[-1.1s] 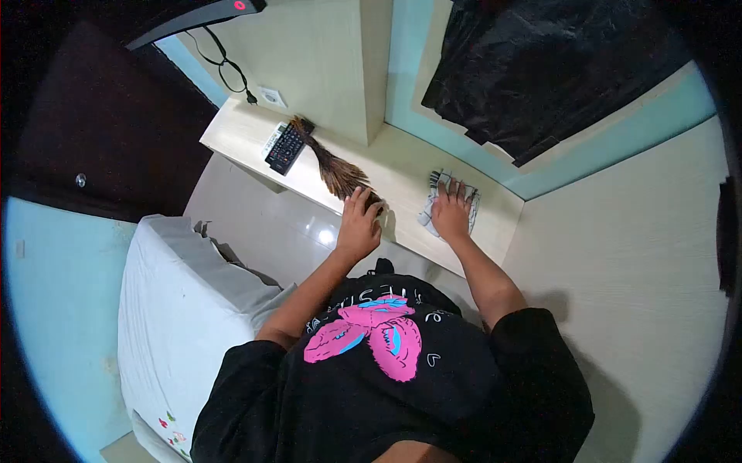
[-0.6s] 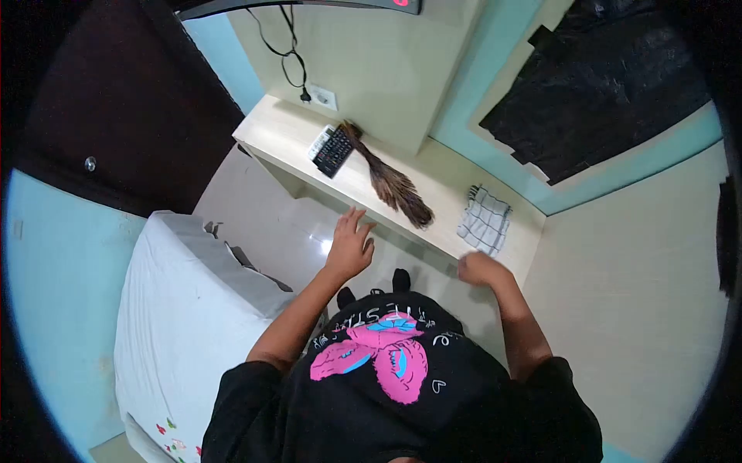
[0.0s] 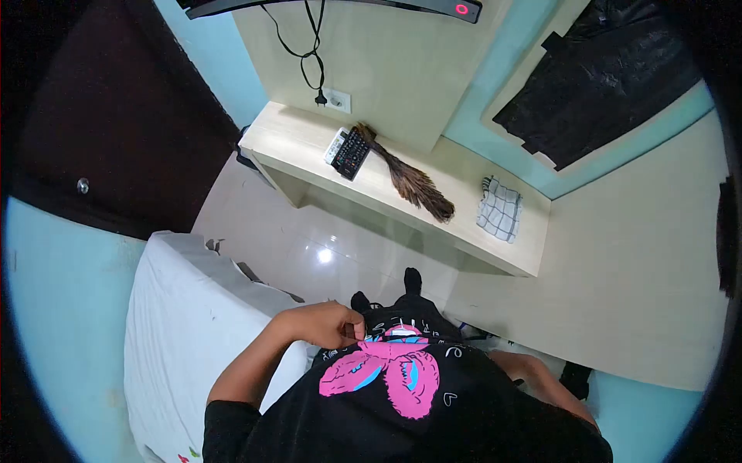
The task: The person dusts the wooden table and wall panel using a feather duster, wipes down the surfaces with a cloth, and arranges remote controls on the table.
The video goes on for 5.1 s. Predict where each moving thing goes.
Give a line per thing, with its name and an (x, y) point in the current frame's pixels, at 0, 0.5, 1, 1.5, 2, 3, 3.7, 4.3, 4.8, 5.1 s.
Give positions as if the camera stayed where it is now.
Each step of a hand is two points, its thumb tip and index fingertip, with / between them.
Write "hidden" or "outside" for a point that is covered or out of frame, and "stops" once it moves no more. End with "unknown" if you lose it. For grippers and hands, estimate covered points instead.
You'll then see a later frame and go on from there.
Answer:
left hand: (350, 347)/(357, 339) (341, 355)/(349, 342) (339, 332)/(344, 324) (436, 290)/(443, 284) (463, 336)/(469, 327) (433, 325)/(436, 314) (414, 322)/(416, 319) (420, 352)/(423, 344) (438, 327)/(455, 313) (442, 324)/(461, 313)
right hand: (482, 380)/(478, 372) (470, 368)/(460, 358) (442, 337)/(440, 327) (447, 284)/(447, 298) (525, 338)/(520, 347) (481, 327)/(485, 320) (473, 323)/(474, 320) (451, 347)/(468, 345) (457, 328)/(461, 336) (454, 333)/(455, 341)

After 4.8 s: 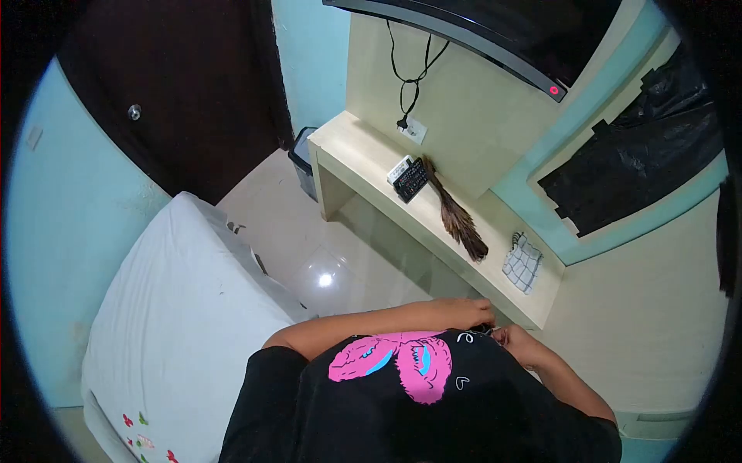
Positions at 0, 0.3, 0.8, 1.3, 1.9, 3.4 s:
left hand: (475, 337)/(490, 328) (477, 336)/(495, 330) (472, 352)/(492, 332) (472, 353)/(494, 336) stops

